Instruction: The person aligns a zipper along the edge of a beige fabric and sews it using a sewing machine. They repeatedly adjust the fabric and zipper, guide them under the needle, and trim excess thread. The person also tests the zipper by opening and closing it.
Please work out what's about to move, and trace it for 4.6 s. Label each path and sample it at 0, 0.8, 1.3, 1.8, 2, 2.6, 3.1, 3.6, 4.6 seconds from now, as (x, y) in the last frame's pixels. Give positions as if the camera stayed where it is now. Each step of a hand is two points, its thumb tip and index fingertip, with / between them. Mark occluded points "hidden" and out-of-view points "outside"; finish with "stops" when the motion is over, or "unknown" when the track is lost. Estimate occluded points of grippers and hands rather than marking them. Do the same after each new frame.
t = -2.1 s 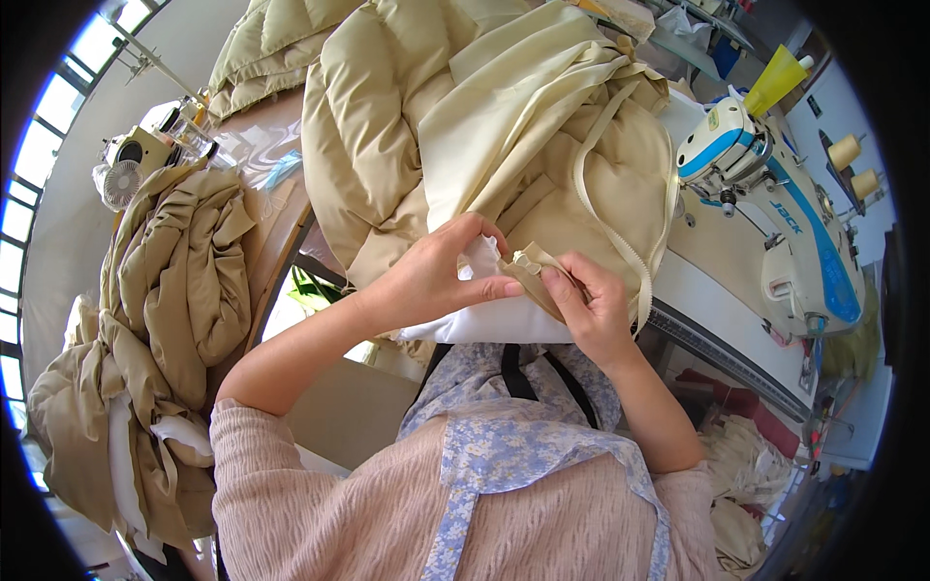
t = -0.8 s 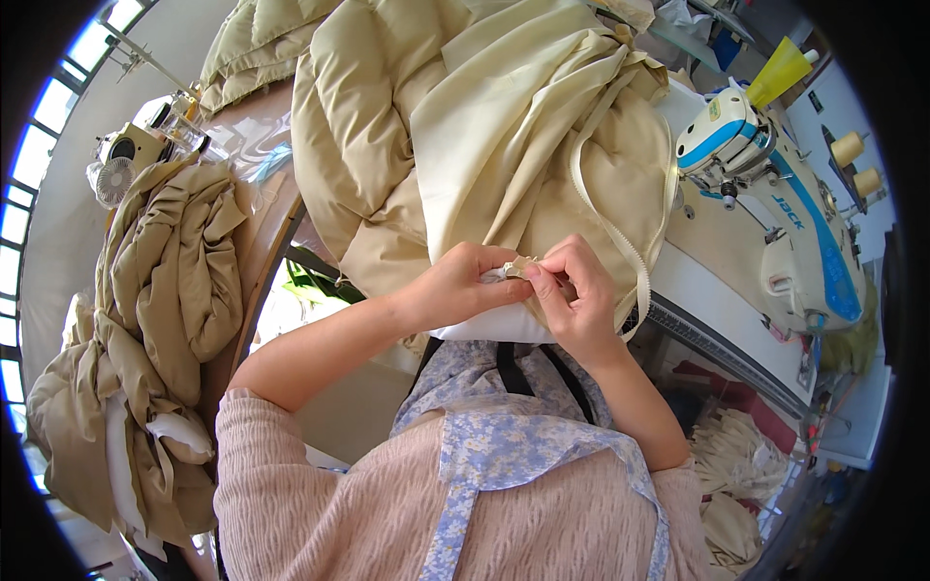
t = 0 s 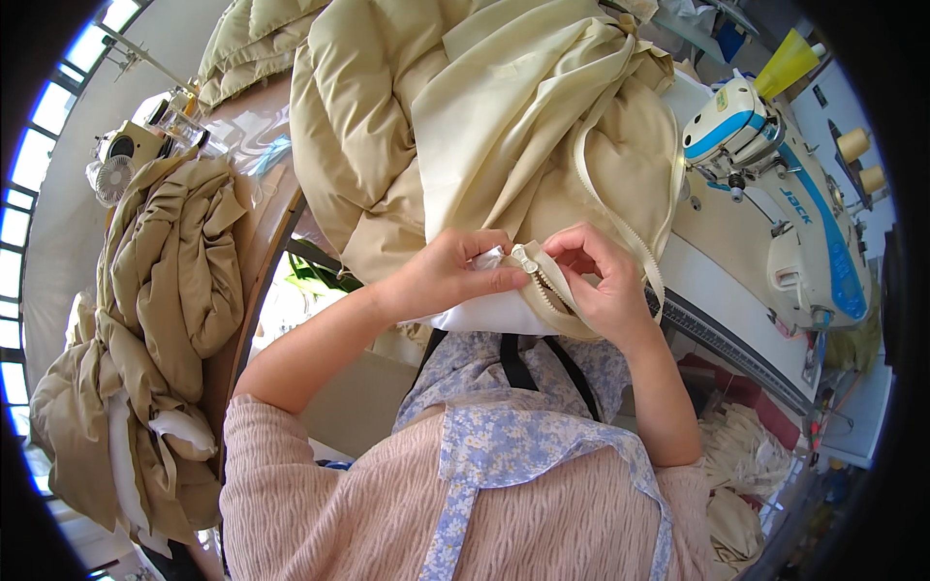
beige padded jacket with lining: (472, 145) (487, 143) (508, 126) (475, 110) (445, 100) (462, 141) (369, 95) (389, 101) (386, 103)
long cream zipper strip: (590, 189) (590, 189) (590, 189) (521, 181) (535, 191) (577, 222) (390, 360) (523, 341) (555, 238)
left hand: (523, 285)/(513, 282) (534, 296)/(531, 288) (508, 317)/(510, 304) (394, 244)/(399, 230) (368, 204)/(368, 202) (305, 311)/(299, 279) unknown
right hand: (548, 267)/(541, 251) (540, 257)/(532, 258) (562, 280)/(540, 260) (538, 196)/(546, 199) (417, 340)/(422, 326) (606, 44)/(617, 25) (366, 261)/(366, 224) (533, 342)/(496, 329) (574, 112)/(569, 104)

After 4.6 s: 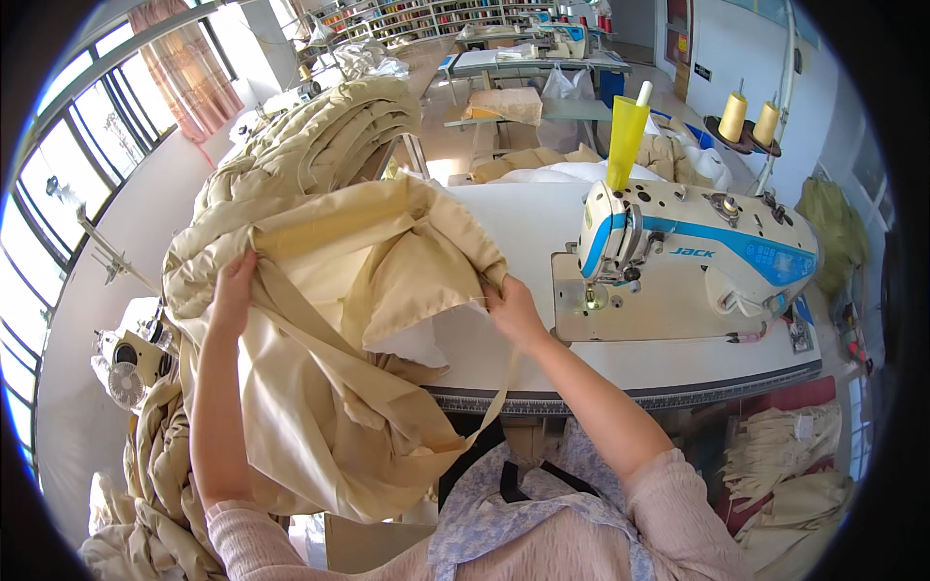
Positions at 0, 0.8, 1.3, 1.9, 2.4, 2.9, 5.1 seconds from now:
beige padded jacket with lining: (334, 334) (428, 350) (431, 349) (434, 351) (423, 345) (424, 367) (440, 383)
long cream zipper strip: (500, 395) (571, 479) hidden hidden hidden (528, 491) (594, 421)
left hand: (245, 246)/(260, 251) (531, 239)/(533, 229) (558, 302)/(558, 275) (555, 276)/(551, 257) (565, 279)/(560, 259) (468, 331)/(464, 314) (588, 418)/(585, 401)
right hand: (477, 287)/(473, 278) (568, 438)/(557, 436) (533, 468)/(528, 467) (545, 452)/(535, 454) (544, 451)/(536, 454) (531, 472)/(520, 475) (581, 433)/(578, 414)

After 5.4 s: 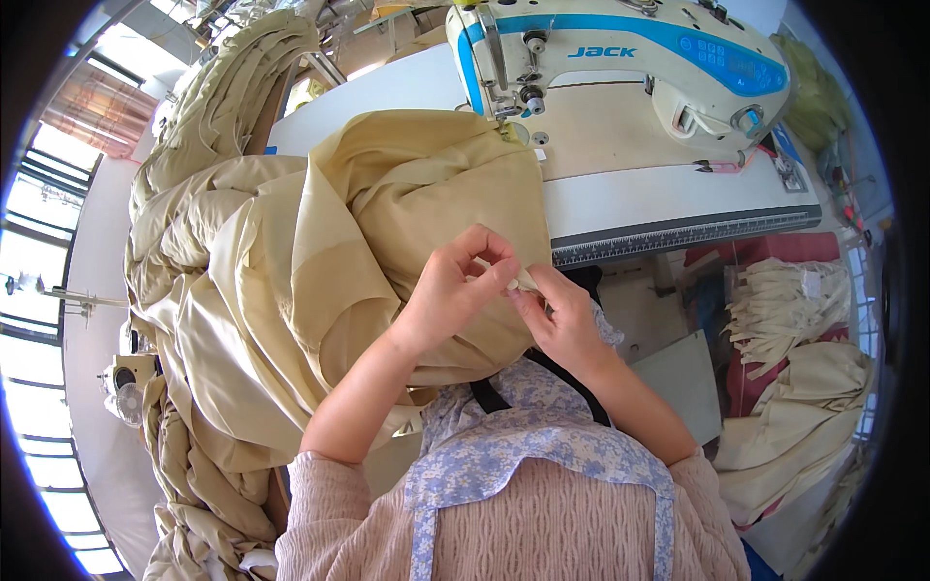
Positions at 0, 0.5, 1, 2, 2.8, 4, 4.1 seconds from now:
beige padded jacket with lining: (346, 276) (346, 276) (351, 264) (359, 262) (354, 253) (370, 254) (370, 253)
long cream zipper strip: (520, 282) (527, 290) (532, 284) (530, 252) (523, 261) (525, 282) (525, 280)
left hand: (511, 265)/(509, 260) (527, 221)/(523, 226) (519, 236)/(513, 240) (516, 178)/(509, 175) (522, 187)/(517, 180) (524, 260)/(527, 200) (524, 260)/(527, 200)
right hand: (512, 293)/(515, 282) (524, 331)/(506, 313) (525, 289)/(509, 285) (536, 317)/(534, 317) (516, 343)/(524, 355) stops

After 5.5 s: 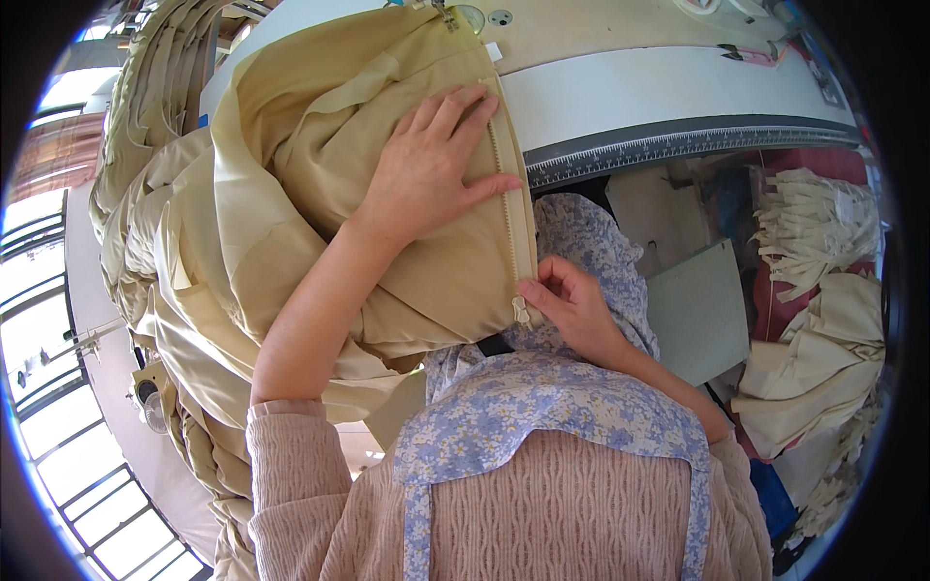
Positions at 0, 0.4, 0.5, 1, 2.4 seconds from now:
long cream zipper strip: (513, 196) (514, 182) (515, 178) (519, 177) (520, 131)
left hand: (507, 177)/(496, 98) (516, 182)/(495, 101) (518, 184)/(492, 104) (519, 181)/(497, 99) (530, 191)/(497, 105)
right hand: (518, 286)/(529, 293) (522, 287)/(534, 294) (524, 284)/(535, 293) (528, 284)/(540, 292) (470, 19)/(482, 15)

